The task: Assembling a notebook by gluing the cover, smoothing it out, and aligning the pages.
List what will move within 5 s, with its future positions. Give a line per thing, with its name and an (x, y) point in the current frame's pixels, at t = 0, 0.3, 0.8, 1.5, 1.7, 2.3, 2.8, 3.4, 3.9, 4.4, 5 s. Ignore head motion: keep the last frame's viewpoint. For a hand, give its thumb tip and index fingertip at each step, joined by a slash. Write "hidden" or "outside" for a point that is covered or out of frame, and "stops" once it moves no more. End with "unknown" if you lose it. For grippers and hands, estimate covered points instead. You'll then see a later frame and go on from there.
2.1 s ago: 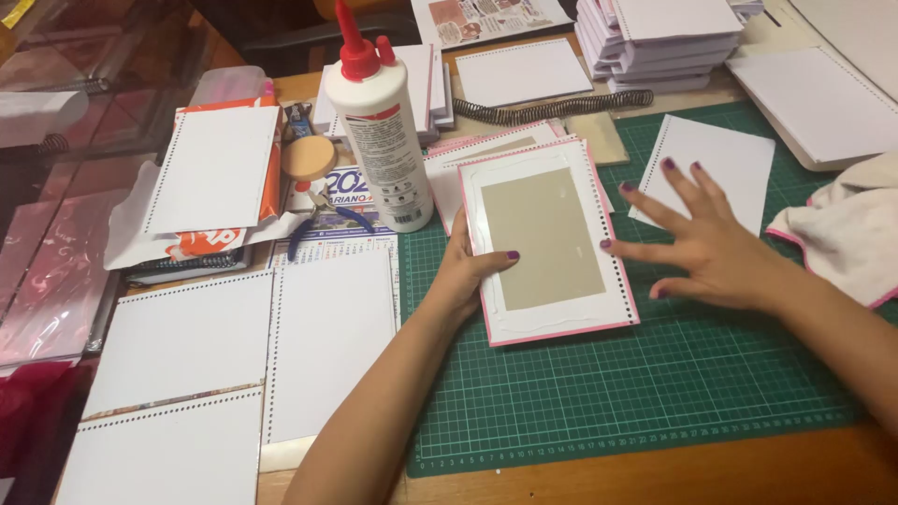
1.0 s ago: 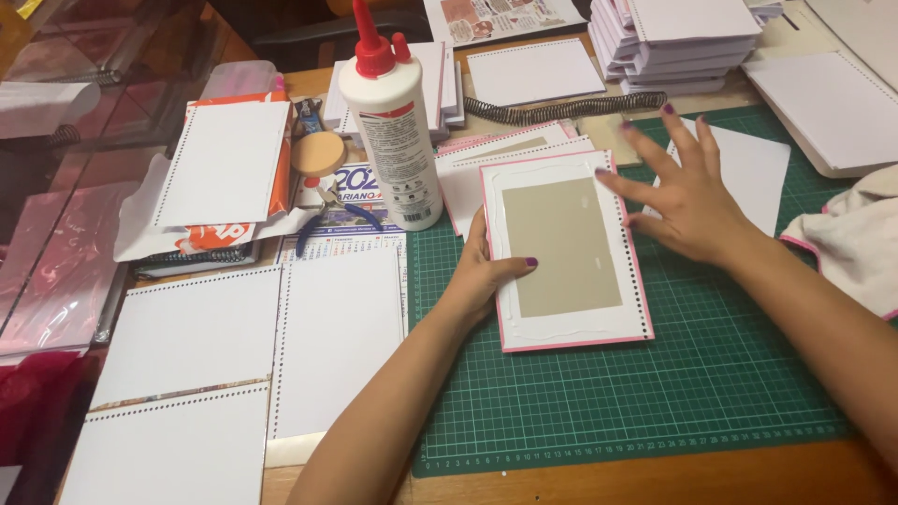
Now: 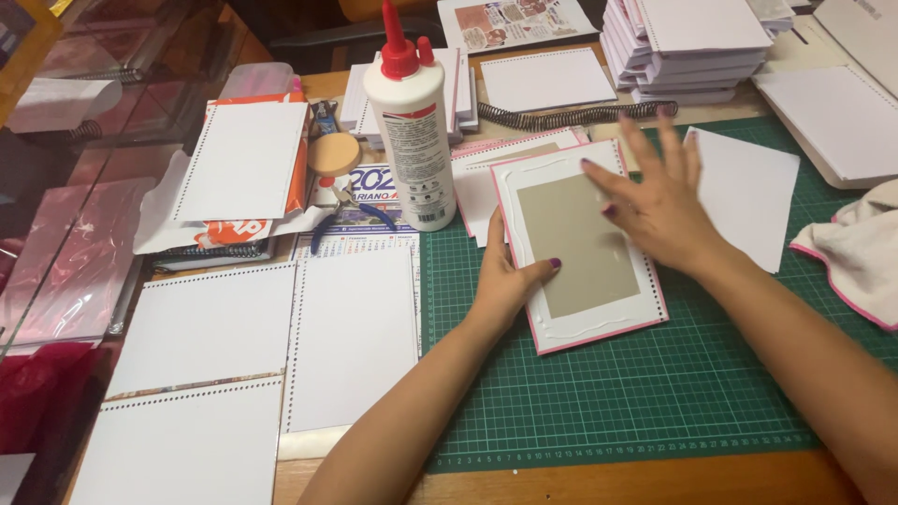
pink-edged notebook cover with grey board centre: (577, 247) (580, 248) (575, 245) (579, 248) (582, 248) (578, 251) (573, 245) (573, 232) (562, 229) stops
left hand: (556, 261)/(508, 194) (559, 263)/(511, 196) (556, 261)/(508, 195) (561, 264)/(516, 196) (561, 264)/(515, 197) (565, 268)/(518, 196) (555, 260)/(507, 195) (552, 255)/(513, 221) (547, 254)/(502, 218) (546, 253)/(500, 218) (549, 256)/(507, 221)
right hand: (600, 209)/(582, 169) (585, 216)/(573, 175) (579, 213)/(564, 176) (554, 225)/(540, 184) (546, 233)/(530, 190) (523, 247)/(521, 193) (575, 222)/(582, 182) (687, 321)/(660, 267) (645, 352)/(622, 284) (603, 370)/(575, 303) (609, 393)/(576, 317)

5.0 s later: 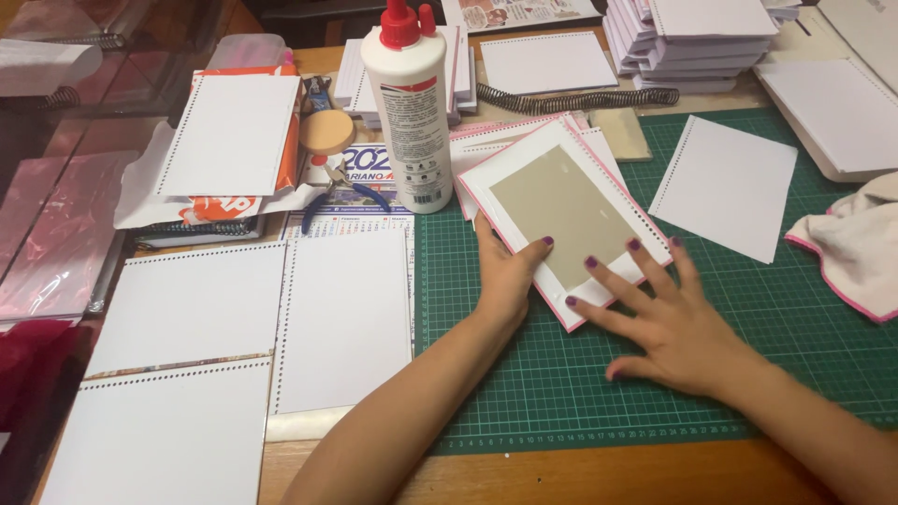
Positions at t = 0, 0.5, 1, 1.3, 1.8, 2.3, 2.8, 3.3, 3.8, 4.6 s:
pink-edged notebook cover with grey board centre: (564, 219) (567, 221) (579, 225) (592, 248) (628, 236) (629, 221) (626, 229) stops
left hand: (548, 242)/(506, 206) (553, 244)/(510, 200) (555, 242)/(523, 184) (559, 260)/(549, 184) (523, 190)/(547, 176) (576, 251)/(544, 204) (572, 262)/(548, 211) stops
right hand: (605, 381)/(574, 304) (633, 326)/(598, 257) (601, 297)/(572, 234) (646, 207)/(667, 93) (663, 191)/(675, 89) (675, 185)/(722, 110) (543, 292)/(521, 234) (552, 275)/(549, 213) (607, 232)/(612, 174) (676, 179)/(661, 136)

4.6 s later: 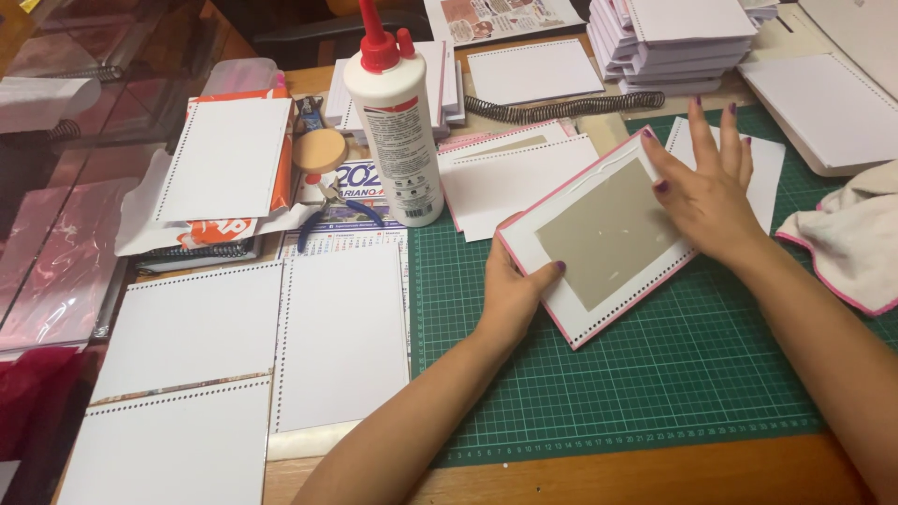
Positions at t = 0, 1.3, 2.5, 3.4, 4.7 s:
pink-edged notebook cover with grey board centre: (606, 236) (601, 234) (593, 230) (581, 217) (604, 165)
left hand: (560, 265)/(532, 219) (558, 265)/(527, 217) (544, 257)/(516, 217) (528, 245)/(503, 207) (506, 218)/(492, 182)
right hand: (655, 183)/(640, 140) (639, 247)/(588, 225) (599, 278)/(567, 231) (678, 227)/(641, 187) (642, 170)/(662, 132)

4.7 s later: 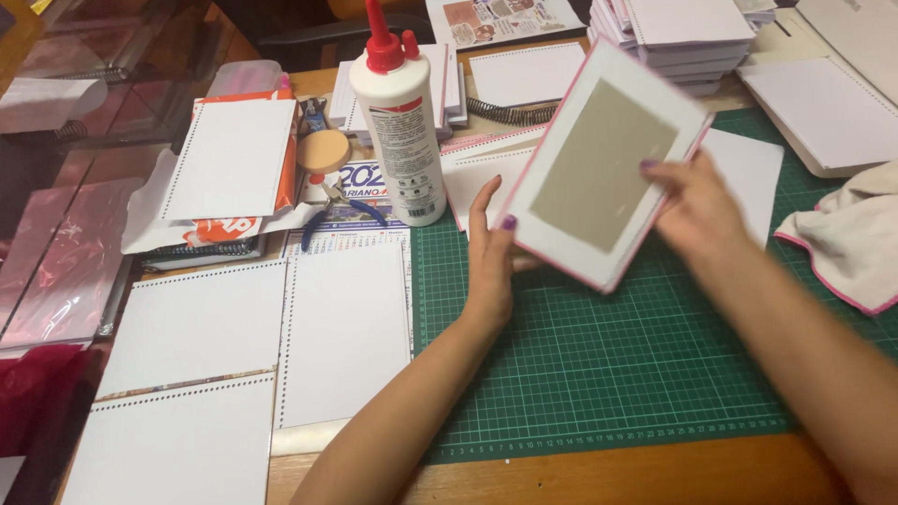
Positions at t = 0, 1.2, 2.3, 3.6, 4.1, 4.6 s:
pink-edged notebook cover with grey board centre: (605, 166) (585, 306) stops
white cloth with pink trim: (852, 238) (852, 238) outside outside outside outside
left hand: (508, 217)/(494, 182) (490, 198)/(500, 184) outside/(881, 253) outside outside outside
right hand: (642, 170)/(662, 133) (696, 141)/(597, 145) outside outside outside outside

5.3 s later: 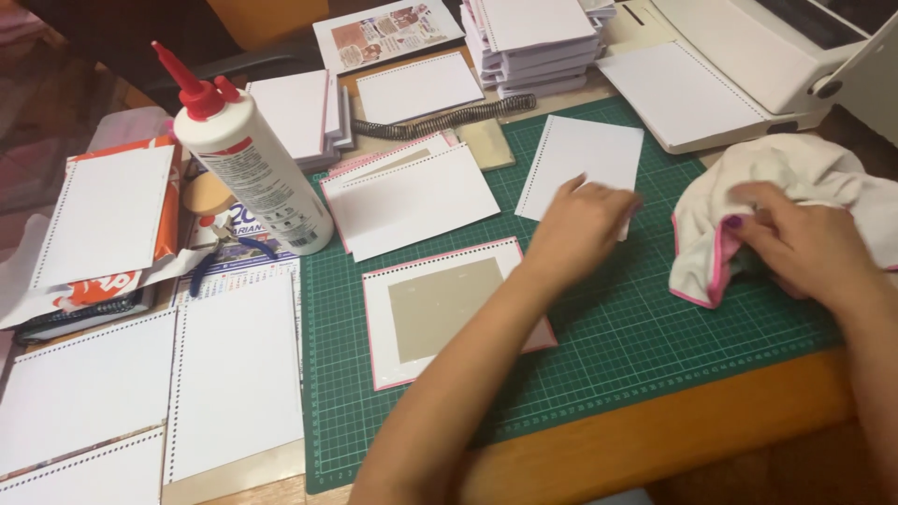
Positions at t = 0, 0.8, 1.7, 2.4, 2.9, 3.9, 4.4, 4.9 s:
white hole-punched sheet: (414, 199) (411, 198) (474, 289) (461, 293) (462, 296) (459, 297) stops
white cloth with pink trim: (779, 203) (673, 233) stops
left hand: (630, 212)/(636, 206) (360, 224)/(373, 219) (360, 325)/(357, 287) (383, 331)/(372, 284) (383, 329)/(373, 284) (387, 333)/(375, 285) (387, 338)/(376, 286) (387, 341)/(374, 286)
right hand: (740, 223)/(739, 199) (469, 171)/(476, 144) (539, 277)/(556, 208) (541, 286)/(559, 218) (549, 292)/(562, 222) (551, 286)/(565, 219) (541, 281)/(531, 259) (542, 281)/(527, 261)

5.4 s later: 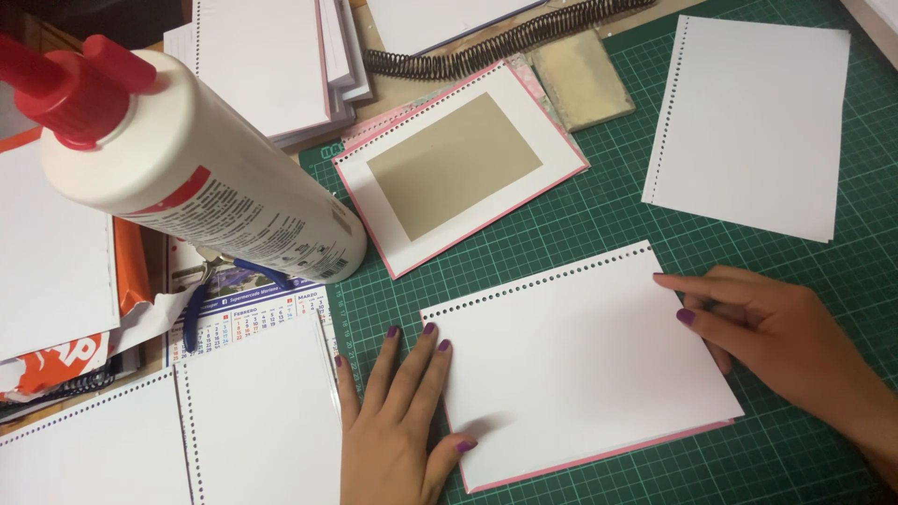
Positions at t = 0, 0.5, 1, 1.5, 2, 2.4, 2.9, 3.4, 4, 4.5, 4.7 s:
pink-edged notebook cover with grey board centre: (575, 373) (575, 373) (575, 373) (575, 373) (575, 373) (575, 373) (575, 373) (575, 373) (590, 377) (568, 403) (567, 401)
white hole-punched sheet: (575, 366) (575, 367) (575, 367) (575, 365) (572, 371) (577, 388) (576, 396) (582, 435) (596, 416) (575, 441) (573, 436)
left hand: (477, 434)/(446, 345) (477, 435)/(447, 345) (480, 433)/(447, 346) (480, 429)/(448, 346) (478, 418)/(448, 351) (481, 428)/(447, 374) (478, 430)/(456, 374) (477, 473)/(452, 396) (457, 447)/(425, 377) (440, 415)/(446, 376) (439, 410)/(444, 372)
right hand: (691, 316)/(657, 280) (689, 318)/(657, 281) (690, 319)/(657, 282) (690, 318)/(662, 277) (685, 320)/(657, 286) (685, 328)/(661, 296) (682, 314)/(674, 237) (706, 291)/(712, 211) (681, 281)/(668, 220) (680, 328)/(682, 229) (675, 326)/(676, 233)

